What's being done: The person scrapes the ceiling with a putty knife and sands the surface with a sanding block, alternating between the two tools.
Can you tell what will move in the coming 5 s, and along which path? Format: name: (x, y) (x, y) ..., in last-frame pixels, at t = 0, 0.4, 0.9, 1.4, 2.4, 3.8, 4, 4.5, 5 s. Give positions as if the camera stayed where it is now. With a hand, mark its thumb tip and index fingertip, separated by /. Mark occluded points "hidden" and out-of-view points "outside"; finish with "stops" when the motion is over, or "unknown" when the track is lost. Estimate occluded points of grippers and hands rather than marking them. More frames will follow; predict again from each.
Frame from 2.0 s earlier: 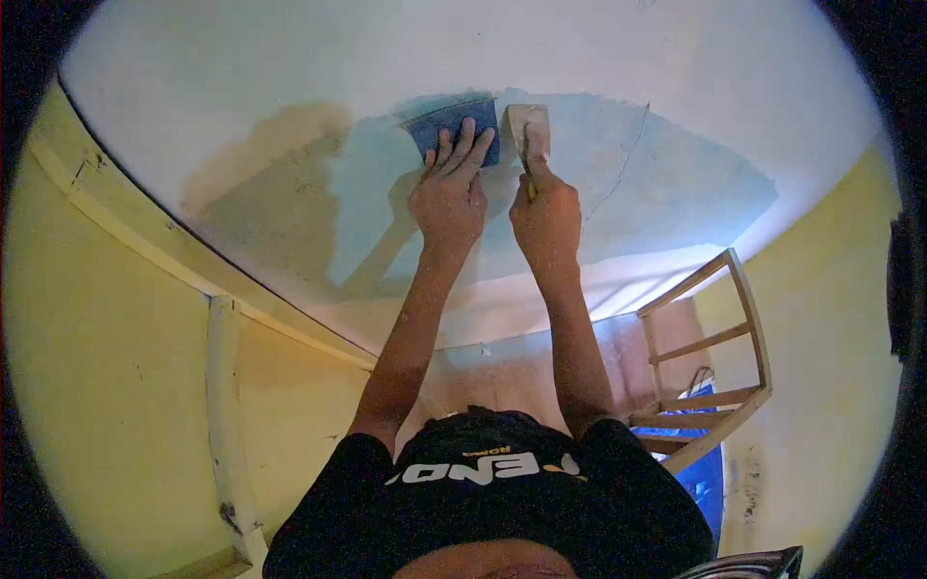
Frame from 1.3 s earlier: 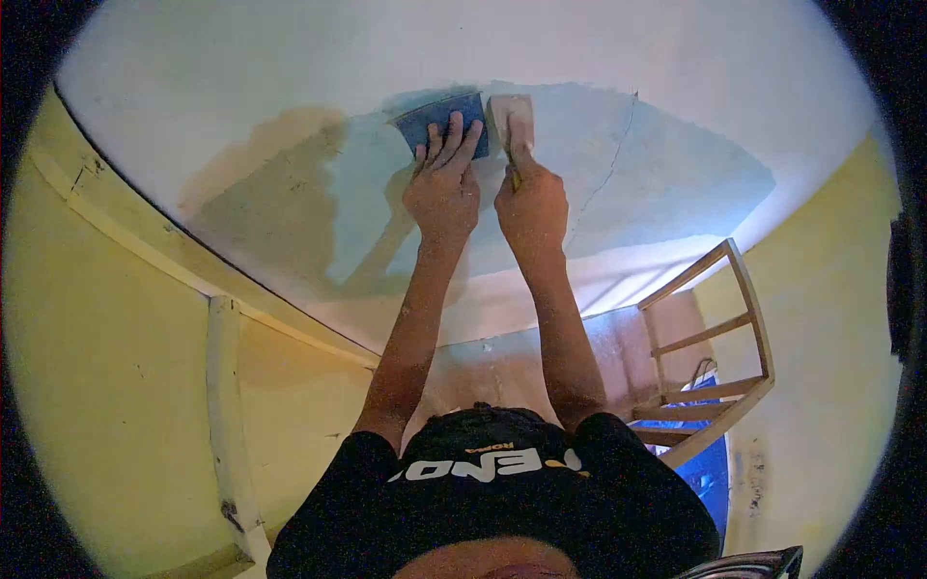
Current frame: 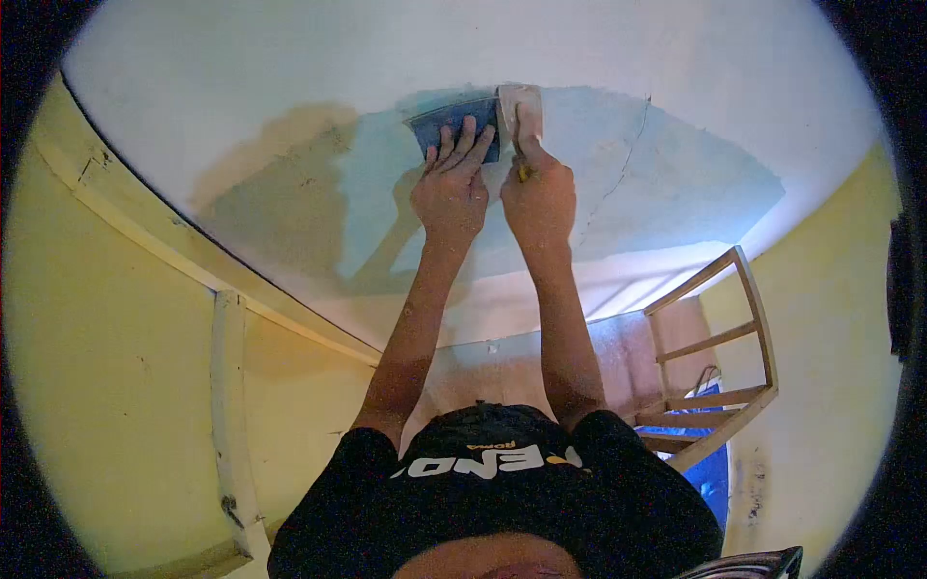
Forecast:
dark blue sandpaper sheet: (456, 129) (453, 143) (453, 142) (449, 153) (435, 165) (443, 163) (439, 163) (440, 162) (503, 123)
putty knife with yellow handle: (521, 130) (524, 131) (518, 130) (502, 129) (477, 132) (490, 137) (487, 144) (487, 136) (519, 253)
left hand: (473, 167)/(487, 128) (471, 174)/(482, 138) (471, 175)/(483, 137) (469, 183)/(478, 149) (472, 195)/(467, 162) (463, 193)/(474, 160) (462, 198)/(473, 162) (466, 198)/(473, 161) (506, 162)/(532, 126)
right hand: (521, 170)/(521, 120) (518, 172)/(524, 114) (514, 167)/(519, 109) (502, 169)/(500, 116) (473, 171)/(477, 121) (486, 171)/(488, 134) (477, 176)/(483, 136) (475, 167)/(482, 146) (502, 276)/(517, 224)

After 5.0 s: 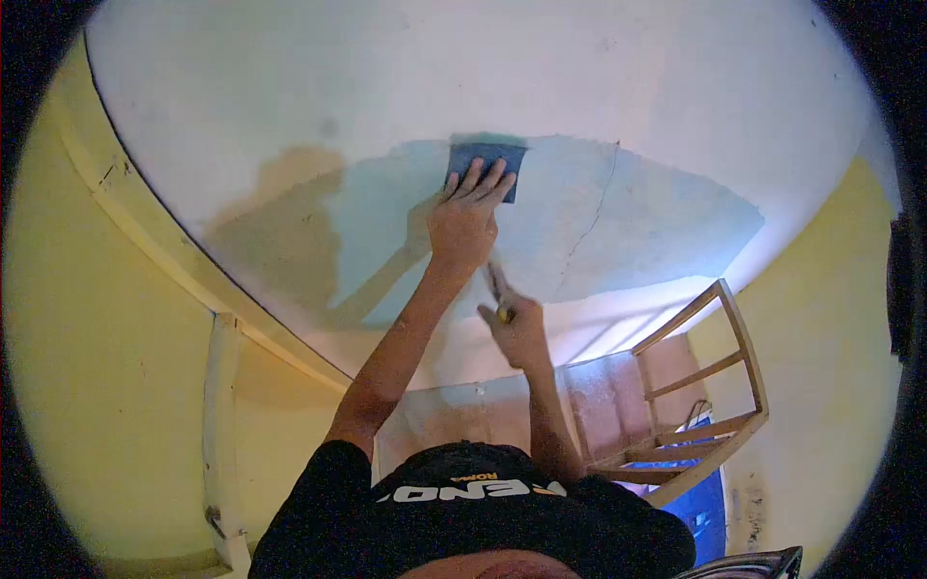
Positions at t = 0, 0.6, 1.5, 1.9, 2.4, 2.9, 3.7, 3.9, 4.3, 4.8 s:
dark blue sandpaper sheet: (485, 171) (485, 203) (381, 228) (359, 224) (381, 213) (386, 222) (387, 220) (386, 222) (386, 217) (400, 218)
putty knife with yellow handle: (498, 289) (527, 325) (569, 278) (554, 285) (589, 197) (586, 184) (580, 180) (575, 183) (569, 183) (561, 187)
left hand: (487, 207)/(511, 174) (489, 232)/(505, 204) (397, 266)/(395, 245) (377, 262)/(378, 231) (403, 237)/(401, 213) (411, 238)/(398, 217) (414, 232)/(400, 212) (411, 234)/(401, 212) (412, 232)/(403, 211) (422, 243)/(417, 216)
right hand: (483, 311)/(497, 263) (516, 344)/(528, 309) (569, 279)/(567, 251) (552, 285)/(555, 256) (578, 219)/(594, 187) (574, 211)/(589, 177) (564, 206)/(583, 168) (561, 209)/(576, 171) (560, 207)/(572, 169) (557, 214)/(565, 175)

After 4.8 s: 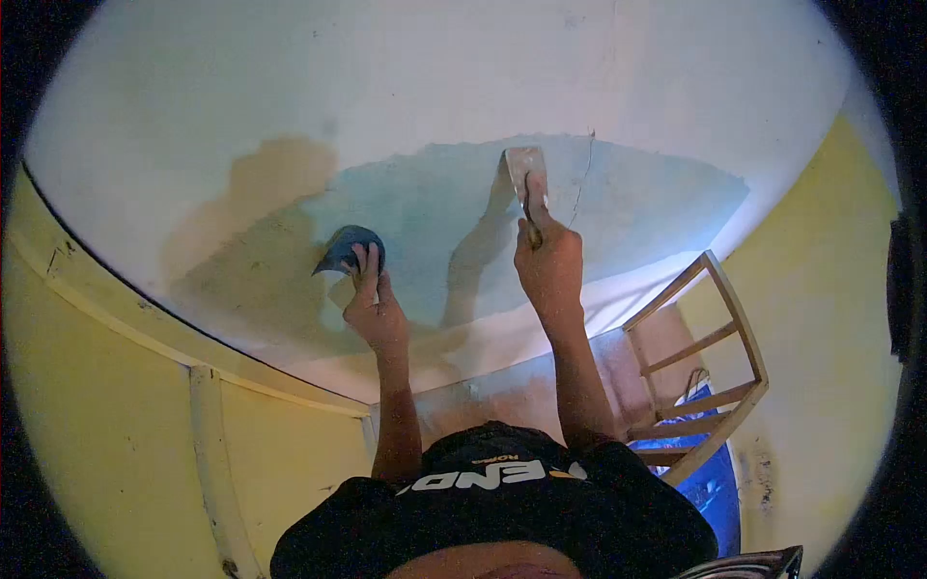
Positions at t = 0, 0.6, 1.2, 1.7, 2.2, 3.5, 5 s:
dark blue sandpaper sheet: (352, 250) (363, 255) (382, 260) (373, 262) (382, 259) (520, 153) (464, 230)
putty knife with yellow handle: (529, 194) (536, 179) (520, 189) (519, 187) (515, 192) (609, 269) (587, 193)
left hand: (381, 273)/(370, 245) (393, 282)/(388, 258) (409, 291)/(406, 265) (402, 292)/(399, 267) (410, 293)/(405, 267) (527, 195)/(552, 163) (479, 253)/(481, 232)
right hand: (527, 226)/(532, 180) (531, 217)/(537, 172) (519, 228)/(524, 172) (514, 220)/(523, 175) (510, 227)/(519, 177) (612, 266)/(584, 256) (589, 180)/(578, 216)

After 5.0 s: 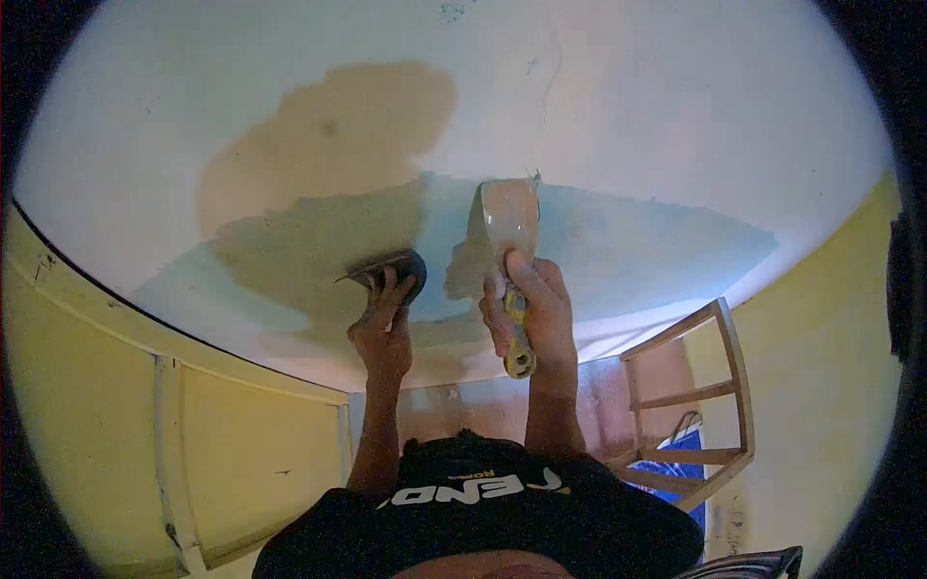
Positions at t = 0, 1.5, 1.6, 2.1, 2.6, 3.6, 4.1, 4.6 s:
dark blue sandpaper sheet: (388, 274) (389, 273) (390, 273) (409, 251) (406, 250) stops
putty knife with yellow handle: (513, 263) (482, 280) (490, 266) (482, 267) (469, 272) (465, 286) (466, 282) (458, 272)
left hand: (404, 300)/(406, 278) (399, 304)/(404, 280) (400, 307)/(406, 282) (415, 282)/(432, 256) (410, 289)/(428, 255) stops
right hand: (518, 246)/(495, 293) (486, 256)/(468, 299) (488, 245)/(470, 294) (479, 249)/(461, 295) (474, 249)/(455, 297) (467, 252)/(451, 302) (466, 250)/(455, 299) (455, 246)/(440, 286)

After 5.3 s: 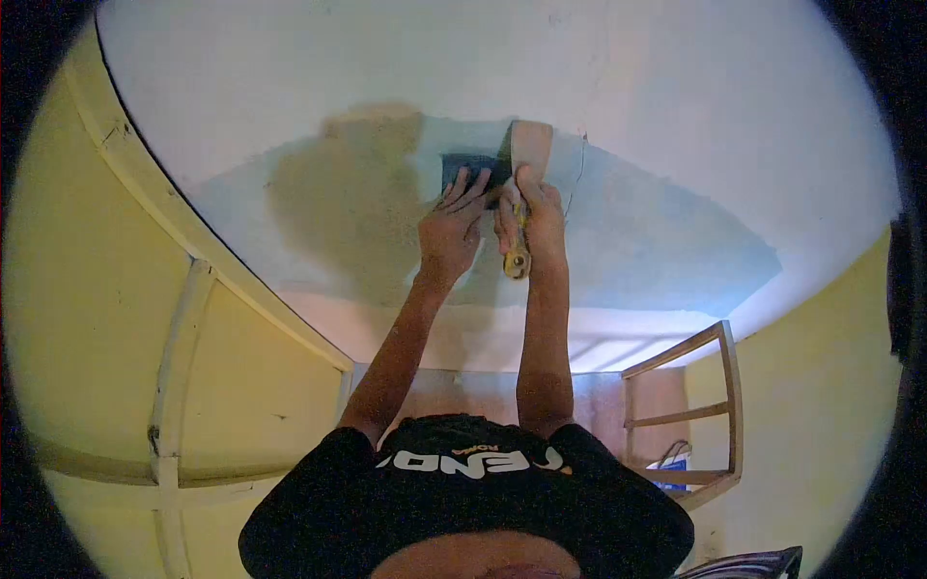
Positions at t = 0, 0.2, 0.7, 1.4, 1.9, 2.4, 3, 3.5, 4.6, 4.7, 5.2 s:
dark blue sandpaper sheet: (475, 177) (478, 175) (442, 177) (420, 175) (390, 178) (410, 176) (423, 176) stops
left hand: (470, 216)/(490, 186) (480, 211)/(499, 179) (452, 223)/(456, 197) (436, 196)/(431, 177) (407, 201)/(394, 187) (419, 206)/(427, 168) (429, 208)/(442, 171) stops
right hand: (526, 163)/(510, 200) (530, 170)/(516, 205) (528, 171)/(514, 204) (532, 168)/(510, 205) (524, 168)/(509, 204) (524, 168)/(504, 204) (524, 164)/(502, 200) (523, 172)/(501, 201) (545, 170)/(530, 202) (542, 175)/(527, 207) (546, 168)/(532, 204)

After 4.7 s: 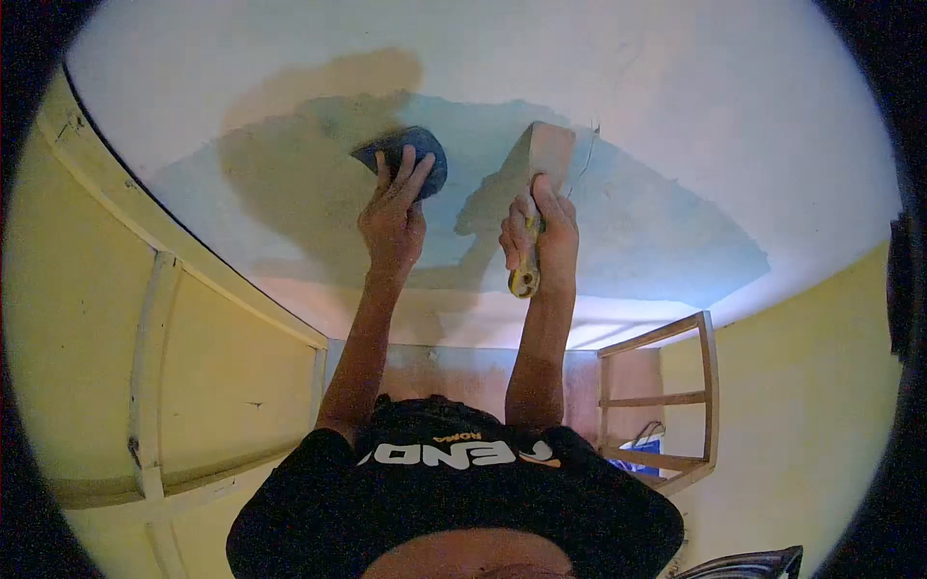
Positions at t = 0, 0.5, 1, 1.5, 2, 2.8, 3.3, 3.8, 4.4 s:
putty knife with yellow handle: (539, 197) (545, 191) (544, 189) (543, 192) (545, 194) (562, 198) (565, 197) (567, 197) (560, 203)
right hand: (547, 171)/(527, 206) (553, 164)/(533, 205) (552, 163)/(530, 204) (549, 162)/(528, 201) (555, 163)/(531, 204) (564, 172)/(547, 211) (568, 173)/(550, 208) (572, 169)/(555, 205) (561, 175)/(545, 213)

